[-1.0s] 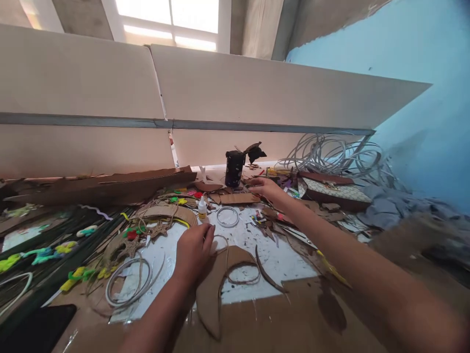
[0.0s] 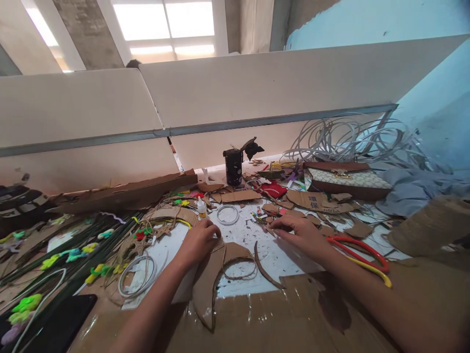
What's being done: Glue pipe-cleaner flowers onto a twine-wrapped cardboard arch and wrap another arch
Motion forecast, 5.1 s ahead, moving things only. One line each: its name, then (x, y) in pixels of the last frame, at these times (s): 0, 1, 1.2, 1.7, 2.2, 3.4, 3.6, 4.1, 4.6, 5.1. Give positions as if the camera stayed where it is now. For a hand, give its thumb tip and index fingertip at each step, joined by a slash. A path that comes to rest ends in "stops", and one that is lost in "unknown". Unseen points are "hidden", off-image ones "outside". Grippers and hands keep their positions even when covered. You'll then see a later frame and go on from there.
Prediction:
twine-edged cardboard crescent: (217, 262) (217, 262) (217, 262) (217, 262) (221, 260) (238, 249) stops
cardboard arch with pipe-cleaner flowers: (169, 214) (169, 214) (169, 214) (169, 214) (169, 214) (175, 214) (175, 213) (158, 210) (135, 205) (152, 208)
left hand: (214, 239)/(220, 239) (201, 217)/(199, 221) (199, 215)/(197, 220) (203, 224)/(202, 212) (212, 303)/(204, 259) (179, 223)/(182, 207) (173, 218)/(180, 210) unknown

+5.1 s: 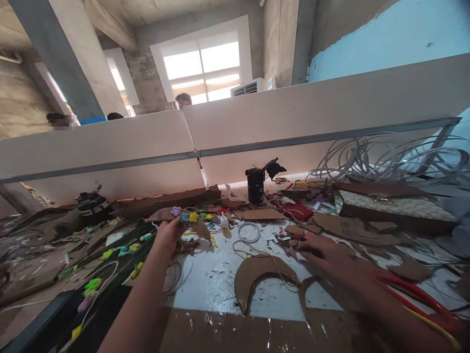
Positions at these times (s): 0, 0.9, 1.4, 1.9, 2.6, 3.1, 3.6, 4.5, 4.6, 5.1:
twine-edged cardboard crescent: (258, 267) (258, 267) (258, 267) (258, 267) (261, 264) (263, 264) (264, 256) (315, 197) (313, 214) (312, 227)
cardboard arch with pipe-cleaner flowers: (185, 218) (185, 213) (187, 205) (192, 219) (193, 225) stops
curved cardboard piece with printed characters: (352, 229) (352, 229) (352, 229) (352, 229) (352, 229) (352, 229) (352, 229) (359, 222) (354, 222) (344, 218)
left hand: (183, 216)/(179, 214) (181, 214)/(180, 212) (182, 206)/(181, 206) (189, 224)/(187, 227) (253, 275)/(241, 269) (250, 273)/(243, 268) (250, 268)/(245, 265) (304, 209)/(293, 208) (304, 222)/(292, 219) (303, 233)/(292, 227)
right hand: (303, 251)/(298, 253) (302, 252)/(297, 253) (301, 253)/(296, 253) (301, 253)/(297, 253) (304, 253)/(297, 253) (306, 252)/(300, 253) (307, 248)/(301, 248) (397, 228)/(383, 221) (389, 235)/(376, 228) (372, 228)/(360, 222)

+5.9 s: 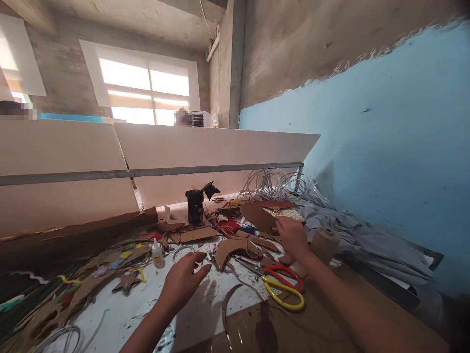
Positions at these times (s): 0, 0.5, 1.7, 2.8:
curved cardboard piece with printed characters: (261, 218) (213, 335) (229, 265) hidden
left hand: (209, 263)/(207, 258) (189, 322)/(191, 323) (178, 320)/(182, 306) outside/(173, 335)
right hand: (279, 220)/(275, 221) (243, 331)/(236, 323) (237, 252)/(236, 252) (244, 255)/(239, 250)

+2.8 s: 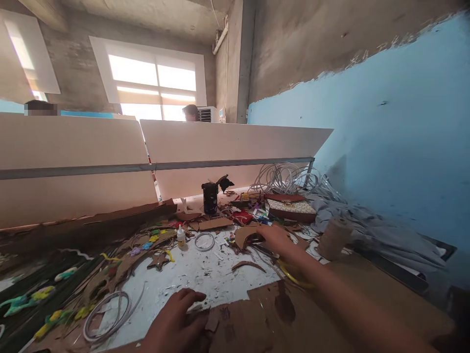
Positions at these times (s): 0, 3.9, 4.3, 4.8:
twine-edged cardboard crescent: (246, 232) (253, 231) (256, 226) (254, 223)
left hand: (200, 316)/(205, 301) (213, 250)/(213, 238) (245, 243)/(244, 232) (242, 231)/(240, 225)
right hand: (259, 241)/(255, 237) (297, 277)/(288, 266) (299, 281)/(291, 267) (302, 284)/(290, 266)

